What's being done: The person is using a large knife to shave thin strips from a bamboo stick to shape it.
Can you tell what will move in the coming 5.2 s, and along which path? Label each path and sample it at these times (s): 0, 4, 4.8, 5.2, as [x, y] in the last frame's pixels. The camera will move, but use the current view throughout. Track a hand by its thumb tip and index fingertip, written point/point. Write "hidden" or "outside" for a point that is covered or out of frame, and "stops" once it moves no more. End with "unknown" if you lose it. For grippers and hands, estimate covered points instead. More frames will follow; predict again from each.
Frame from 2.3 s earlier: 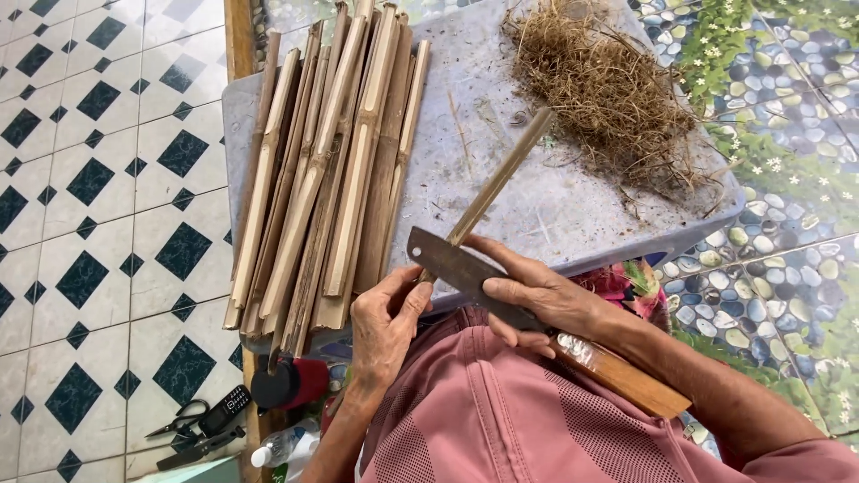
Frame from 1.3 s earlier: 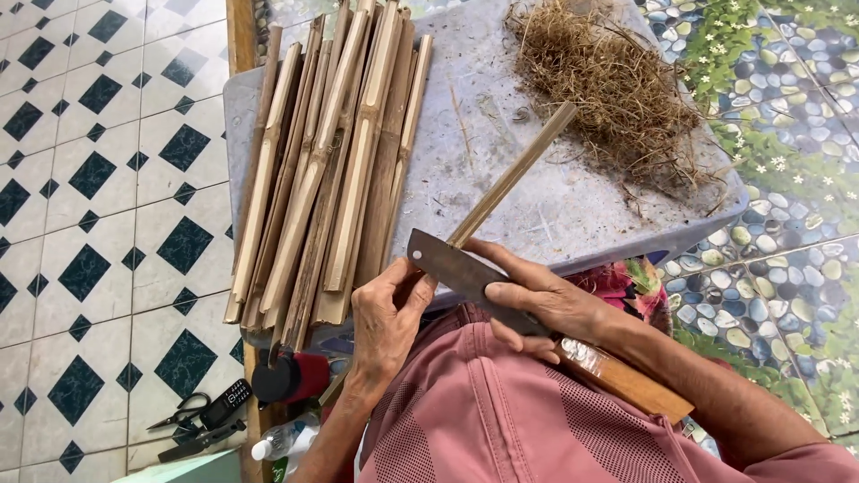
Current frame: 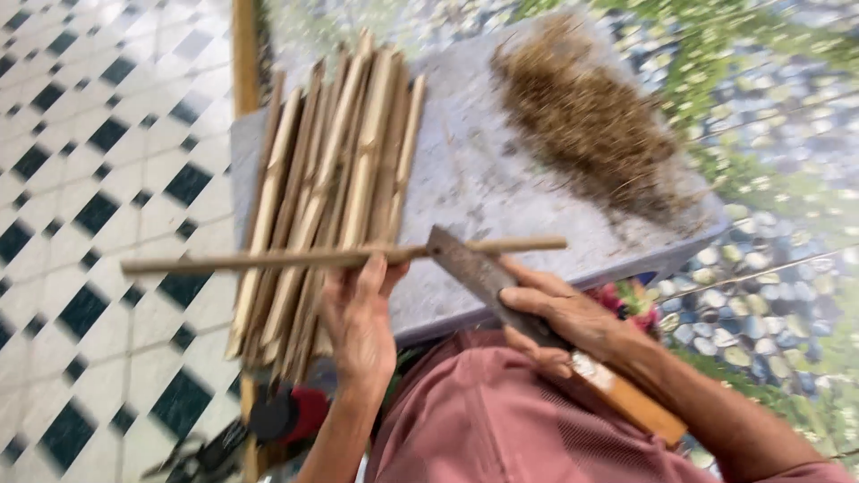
large knife with wooden handle: [544, 333] [550, 328] [527, 339] [561, 297]
thin bamboo stick: [344, 256] [475, 241] [461, 257] [449, 280]
left hand: [380, 257]/[378, 249] [448, 293]/[459, 285] [439, 292]/[439, 282] [441, 298]/[443, 279]
right hand: [508, 295]/[481, 251] [523, 292]/[486, 247] [492, 306]/[465, 257] [537, 257]/[518, 212]

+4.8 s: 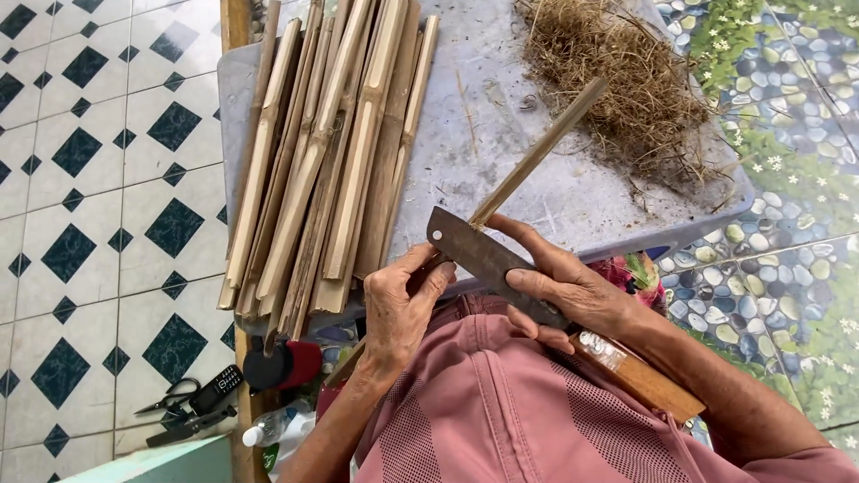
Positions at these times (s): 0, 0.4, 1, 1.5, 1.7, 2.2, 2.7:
large knife with wooden handle: [548, 315] [587, 272] [554, 309] [560, 300] [562, 303] [607, 253] [578, 298]
thin bamboo stick: [478, 221] [463, 246] [490, 217] [492, 210] [494, 212] [464, 256] [467, 242]
right hand: [512, 278]/[483, 222] [565, 227]/[546, 175] [519, 269]/[501, 212] [519, 262]/[493, 205] [522, 262]/[495, 206] [580, 201]/[559, 167] [540, 249]/[515, 234]

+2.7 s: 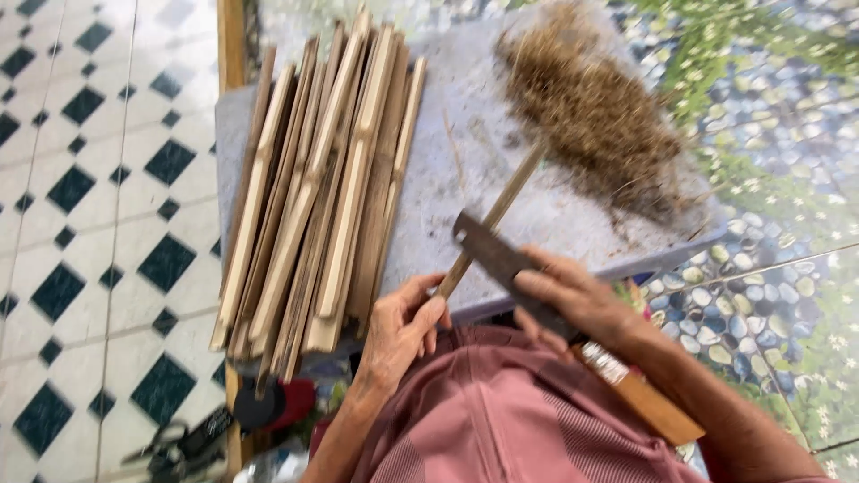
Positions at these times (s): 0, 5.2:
right hand: [523, 280]/[499, 267] [542, 275]/[502, 233]

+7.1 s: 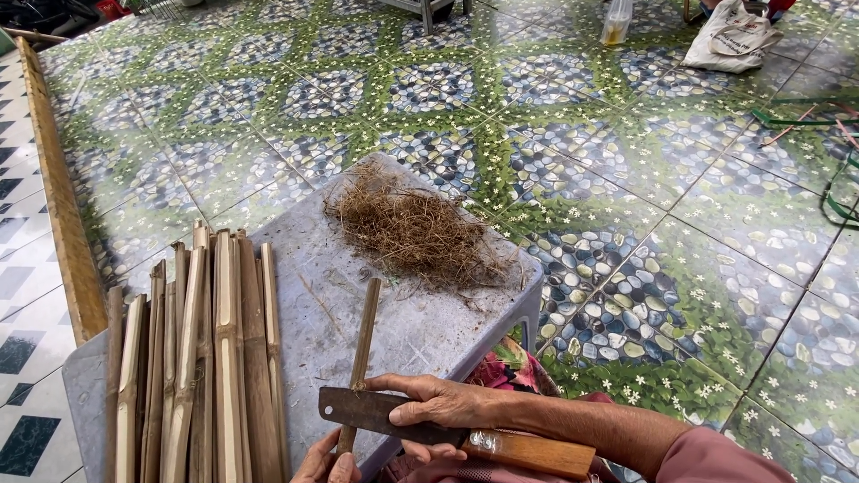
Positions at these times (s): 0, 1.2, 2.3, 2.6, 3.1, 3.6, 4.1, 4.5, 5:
large knife with wooden handle: [443, 435] [415, 459] [416, 461] [418, 459] [436, 402] [419, 459] [452, 379] [442, 394] [442, 410]
thin bamboo stick: [357, 381] [339, 411] [342, 416] [339, 416] [332, 439] [340, 417] [330, 457] [335, 449] [335, 445]
left hand: [349, 453]/[342, 430] [331, 462]/[333, 445] [335, 462]/[331, 454] [332, 465]/[327, 459] [333, 464]/[321, 445] [332, 463]/[331, 455] [332, 469]/[328, 453] stops
right hand: [390, 418]/[356, 392] [369, 448]/[335, 413] [369, 451]/[332, 419] [372, 446]/[340, 424] [393, 386]/[370, 358] [370, 445]/[334, 414] [414, 354]/[389, 325] [396, 384]/[370, 350] [389, 401]/[364, 363]

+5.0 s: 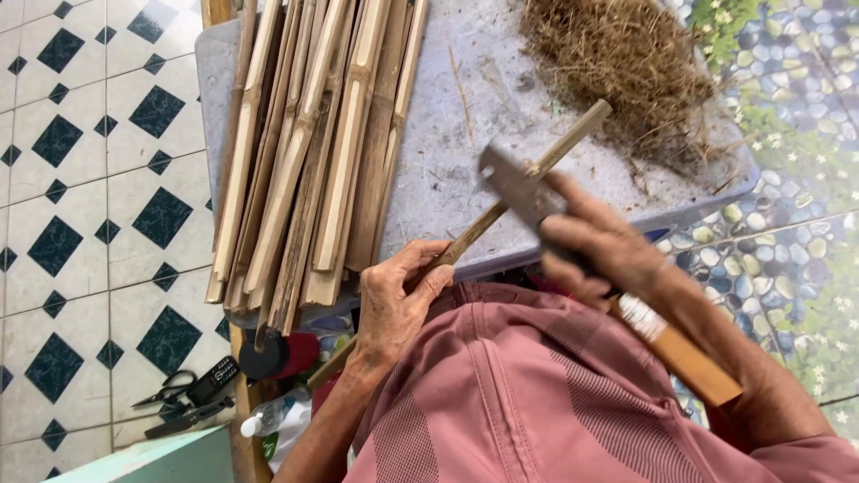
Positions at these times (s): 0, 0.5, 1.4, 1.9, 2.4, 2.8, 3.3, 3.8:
large knife with wooden handle: [593, 274] [603, 273] [568, 298] [560, 304] [625, 255] [618, 238] [616, 224] [578, 243]
thin bamboo stick: [459, 246] [462, 258] [455, 246] [450, 253] [455, 263] [452, 265] [443, 253] [426, 245]
left hand: [451, 264]/[452, 245] [452, 273]/[456, 256] [450, 258]/[456, 240] [445, 268]/[451, 250] [443, 282]/[450, 264] [442, 284]/[450, 259] [432, 281]/[434, 250] [427, 268]/[421, 227]
right hand: [538, 234]/[521, 179] [560, 227]/[538, 187] [521, 256]/[496, 201] [516, 260]/[490, 207] [585, 197]/[563, 153] [575, 182]/[558, 124] [588, 165]/[580, 115] [543, 182]/[535, 129]

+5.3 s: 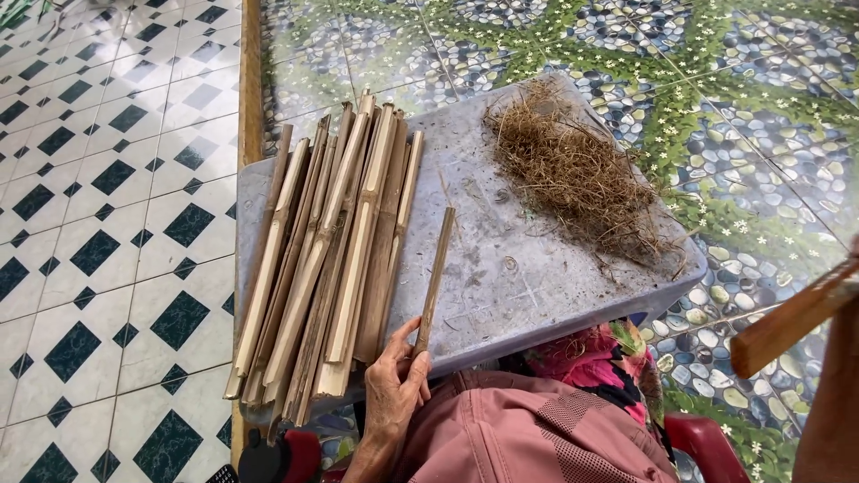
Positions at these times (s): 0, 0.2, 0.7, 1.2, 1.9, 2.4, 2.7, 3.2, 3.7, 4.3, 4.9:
large knife with wooden handle: [812, 306] [717, 292] [554, 321] stops
right hand: outside [706, 217]/[709, 203] [514, 275]/[501, 235] [510, 280]/[496, 238] stops

